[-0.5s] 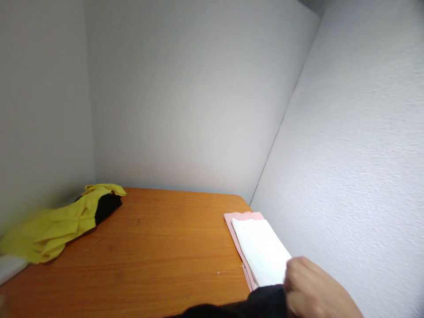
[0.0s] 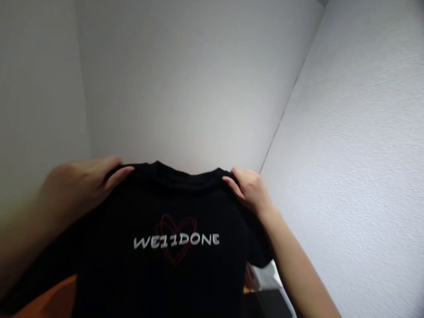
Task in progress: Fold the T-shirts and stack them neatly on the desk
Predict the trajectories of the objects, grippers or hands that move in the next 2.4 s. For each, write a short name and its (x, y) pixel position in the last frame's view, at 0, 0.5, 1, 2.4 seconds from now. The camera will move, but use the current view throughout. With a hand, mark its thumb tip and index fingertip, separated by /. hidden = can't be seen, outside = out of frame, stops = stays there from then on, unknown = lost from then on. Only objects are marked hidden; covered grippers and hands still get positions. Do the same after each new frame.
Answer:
black T-shirt with heart print: (169, 256) (171, 233) (168, 249) (167, 251)
right hand: (225, 180)/(230, 183) (194, 237)/(197, 223) (197, 224)/(197, 218) (178, 219)/(183, 208)

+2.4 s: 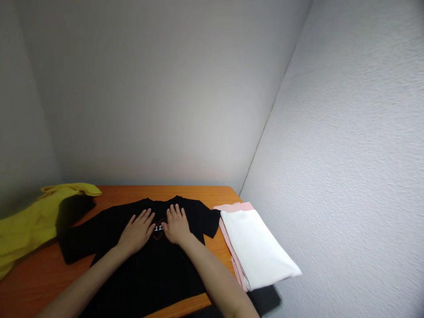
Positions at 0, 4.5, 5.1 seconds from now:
black T-shirt with heart print: (151, 256) (161, 256) (159, 217)
left hand: (152, 224)/(153, 213) (95, 274)/(99, 286) (155, 226)/(160, 210)
right hand: (163, 220)/(168, 208) (153, 195)/(153, 198) (164, 220)/(170, 206)

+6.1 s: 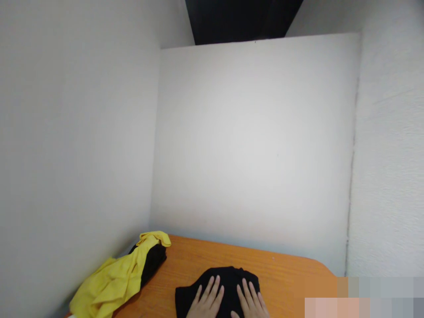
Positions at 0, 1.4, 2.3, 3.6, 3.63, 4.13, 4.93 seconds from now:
black T-shirt with heart print: (225, 297) (225, 297) (225, 297) outside outside outside outside
left hand: outside/(225, 287) (203, 314)/(200, 286) (227, 304)/(230, 283) (193, 294)/(183, 294) (194, 295)/(184, 295) (201, 283)/(194, 291) (241, 276)/(234, 283)
right hand: (233, 312)/(235, 290) (213, 314)/(223, 282) outside outside/(217, 272) outside/(217, 273) outside/(217, 275) unknown

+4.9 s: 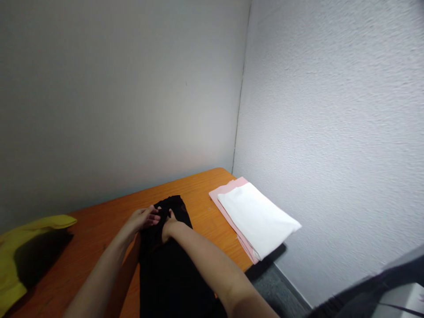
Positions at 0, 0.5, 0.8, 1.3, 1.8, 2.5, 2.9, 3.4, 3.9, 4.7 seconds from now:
left hand: (160, 206)/(157, 213) (156, 214)/(157, 212) (156, 216)/(161, 213) (166, 225)/(170, 216) (167, 227)/(170, 214) (163, 226)/(167, 214) (146, 263)/(154, 239) (143, 269)/(150, 242) (173, 263)/(171, 236) (171, 264)/(168, 237)

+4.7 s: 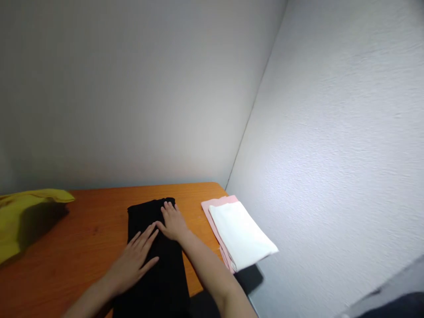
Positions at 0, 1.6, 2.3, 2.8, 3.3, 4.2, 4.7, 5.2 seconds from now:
black T-shirt with heart print: (154, 259) (156, 253) (153, 253) (155, 247) (155, 247) (154, 252) (155, 252) (182, 248)
right hand: (156, 224)/(162, 209) (182, 254)/(177, 264) (178, 242)/(180, 250) (164, 244)/(174, 225) (156, 256)/(165, 238) (174, 223)/(184, 230) (172, 226)/(186, 229) (200, 224)/(204, 220)

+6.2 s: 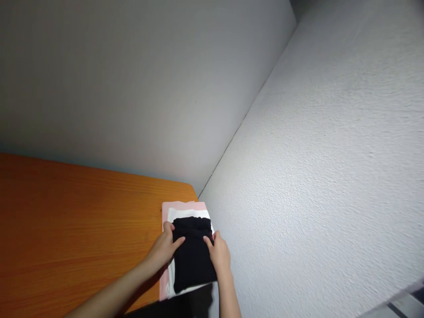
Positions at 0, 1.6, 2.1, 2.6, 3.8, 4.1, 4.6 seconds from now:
black T-shirt with heart print: (194, 253) hidden hidden (146, 306) stops
yellow T-shirt: hidden outside hidden outside (21, 214) (48, 102) (31, 134)
left hand: (181, 236)/(174, 231) outside outside (9, 291)/(44, 261) outside unknown

